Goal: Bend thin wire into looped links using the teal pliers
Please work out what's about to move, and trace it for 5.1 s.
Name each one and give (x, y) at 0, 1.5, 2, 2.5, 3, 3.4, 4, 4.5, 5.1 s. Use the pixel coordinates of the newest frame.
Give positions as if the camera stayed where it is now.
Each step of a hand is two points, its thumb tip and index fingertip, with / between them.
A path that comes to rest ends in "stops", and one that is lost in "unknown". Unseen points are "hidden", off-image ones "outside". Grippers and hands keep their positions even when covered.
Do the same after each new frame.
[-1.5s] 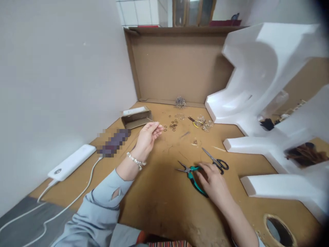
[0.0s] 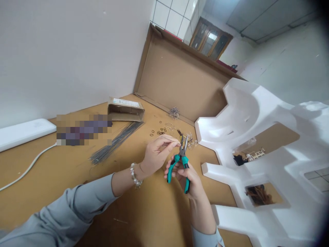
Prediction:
teal-handled pliers: (181, 158) (180, 159) (180, 160) (180, 159) (186, 158) (185, 160) (169, 173) (166, 184) (166, 193)
thin gold wire: (178, 143) (175, 144) (175, 144) (176, 144) (166, 133) (161, 144) (179, 152) (167, 134) (161, 172)
left hand: (174, 144)/(177, 144) (176, 144)/(175, 147) (176, 146)/(176, 148) (176, 146)/(177, 147) (169, 138)/(167, 140) (160, 148)/(160, 148) (177, 153)/(176, 154) (173, 148)/(173, 151) (162, 164)/(164, 168)
right hand: (179, 172)/(173, 159) (174, 168)/(172, 160) (173, 163)/(171, 163) (174, 164)/(174, 162) (180, 165)/(179, 161) (182, 169)/(180, 166) (170, 181)/(170, 176) (166, 191)/(167, 180) (161, 200)/(165, 185)

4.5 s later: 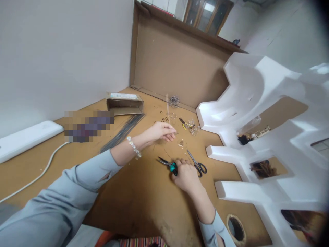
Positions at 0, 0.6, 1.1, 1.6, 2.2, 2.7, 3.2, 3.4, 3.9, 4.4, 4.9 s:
teal-handled pliers: (173, 167) (173, 175) (176, 176) stops
thin gold wire: (169, 121) (165, 157) (171, 169) (178, 157) (190, 137) (190, 142) (193, 147) (193, 144) (200, 138) (188, 135) (185, 141)
left hand: (176, 133)/(176, 136) (167, 150)/(170, 153) (169, 160)/(175, 163) (168, 146)/(172, 145) (188, 117)/(195, 118) (195, 121)/(192, 129) (204, 132)/(189, 138) (200, 131)/(189, 137) (199, 128)/(201, 132) (194, 122)/(197, 125) (200, 136)/(199, 136)
right hand: (174, 172)/(174, 164) (170, 180)/(173, 168) (182, 175)/(179, 171) (199, 161)/(198, 160) (217, 134)/(211, 129) (209, 137)/(206, 137) (211, 143)/(208, 145) (210, 140)/(206, 143) (220, 135)/(215, 135) (193, 141)/(190, 143) (179, 147)/(180, 147)

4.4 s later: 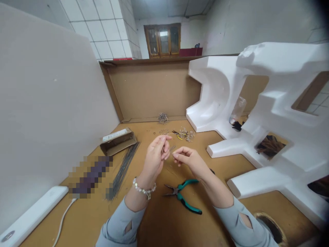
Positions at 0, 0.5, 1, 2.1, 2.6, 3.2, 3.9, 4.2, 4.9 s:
teal-handled pliers: (181, 192) (181, 192) (178, 194) (205, 152) (205, 152) (214, 152) (214, 149) (211, 153) (203, 166)
thin gold wire: (171, 150) (169, 156) (165, 157) (176, 158) (176, 158) (181, 155) (175, 204) (187, 193) (178, 192)
left hand: (166, 137)/(172, 139) (174, 149)/(176, 148) (170, 148)/(172, 151) (173, 148)/(174, 152) (175, 149)/(175, 153) (177, 151)/(178, 144) (178, 166)/(178, 171) (181, 204)/(183, 208) (175, 195)/(176, 197)
right hand: (174, 155)/(175, 156) (165, 164)/(167, 164) (189, 209)/(178, 184) (209, 148)/(201, 143) (210, 148)/(202, 145) (221, 157)/(214, 156) (216, 158)/(216, 156) (213, 163)/(211, 159) (203, 179)/(200, 175)

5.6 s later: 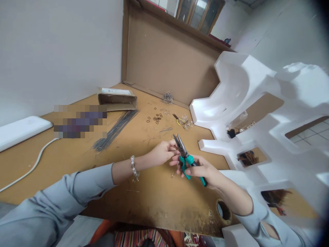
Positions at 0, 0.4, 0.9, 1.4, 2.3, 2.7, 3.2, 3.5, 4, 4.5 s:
teal-handled pliers: (187, 160) (198, 145) (200, 143) (201, 146) (200, 157) (199, 157) (199, 157) (199, 158) (199, 158) (203, 161)
thin gold wire: (176, 151) (180, 154) (181, 153) (179, 143) (175, 145) (175, 146) (174, 147) (174, 148) (175, 148) (179, 151)
left hand: (181, 153)/(182, 152) (178, 161)/(180, 158) (180, 158)/(178, 162) (179, 145)/(176, 146) (177, 145)/(174, 147) (177, 145)/(175, 147) (177, 146)/(175, 148) (177, 146)/(174, 148) (178, 146)/(175, 147) (179, 148)/(180, 152)
right hand: (186, 175)/(175, 162) (196, 152)/(188, 143) (197, 147)/(189, 139) (200, 153)/(192, 143) (207, 155)/(197, 148) (206, 153)/(197, 148) (206, 153)/(196, 147) (206, 154)/(196, 149) (206, 155)/(198, 148) (212, 166)/(207, 167)

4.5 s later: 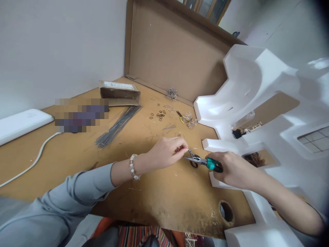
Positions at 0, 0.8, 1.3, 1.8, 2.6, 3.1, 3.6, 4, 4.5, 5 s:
teal-handled pliers: (209, 163) (172, 169) (175, 169) (175, 169) (175, 169) (175, 169) (172, 168) (170, 168) (188, 156) (186, 153)
thin gold wire: (185, 152) (173, 139) (179, 136) (187, 134) (190, 136) (192, 143) (184, 129) (179, 130) (184, 130) (177, 135)
left hand: (186, 150)/(186, 154) (180, 131)/(174, 131) (177, 128)/(172, 127) (181, 130)/(176, 128) (182, 134)/(179, 131) (188, 127)/(192, 134) (182, 122)/(188, 126) (180, 122)/(186, 126) (183, 121)/(186, 126) (186, 128)/(188, 129)
right hand: (220, 169)/(214, 170) (171, 174)/(168, 165) (193, 138)/(188, 134) (195, 135)/(193, 137) (196, 134)/(195, 138) (195, 141)/(195, 142) unknown

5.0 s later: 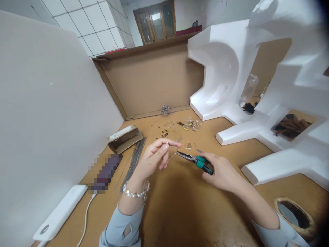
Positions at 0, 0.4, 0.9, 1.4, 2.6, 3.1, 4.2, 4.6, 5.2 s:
thin gold wire: (173, 154) (173, 153) (174, 153) (175, 153) (177, 149) (177, 146) (180, 146) (176, 148) (179, 146)
left hand: (170, 146)/(175, 145) (171, 148)/(175, 145) (171, 148)/(177, 146) (171, 149)/(180, 148) (166, 146)/(176, 145) (164, 139)/(171, 139) (165, 140)/(173, 141) (163, 140)/(170, 140) (164, 141)/(173, 142)
right hand: (206, 172)/(197, 159) (207, 173)/(197, 160) (207, 173)/(198, 160) (208, 172)/(198, 162) (209, 174)/(198, 165) (205, 175)/(194, 167) (207, 174)/(198, 170) (207, 175)/(196, 166) (208, 174)/(198, 168)

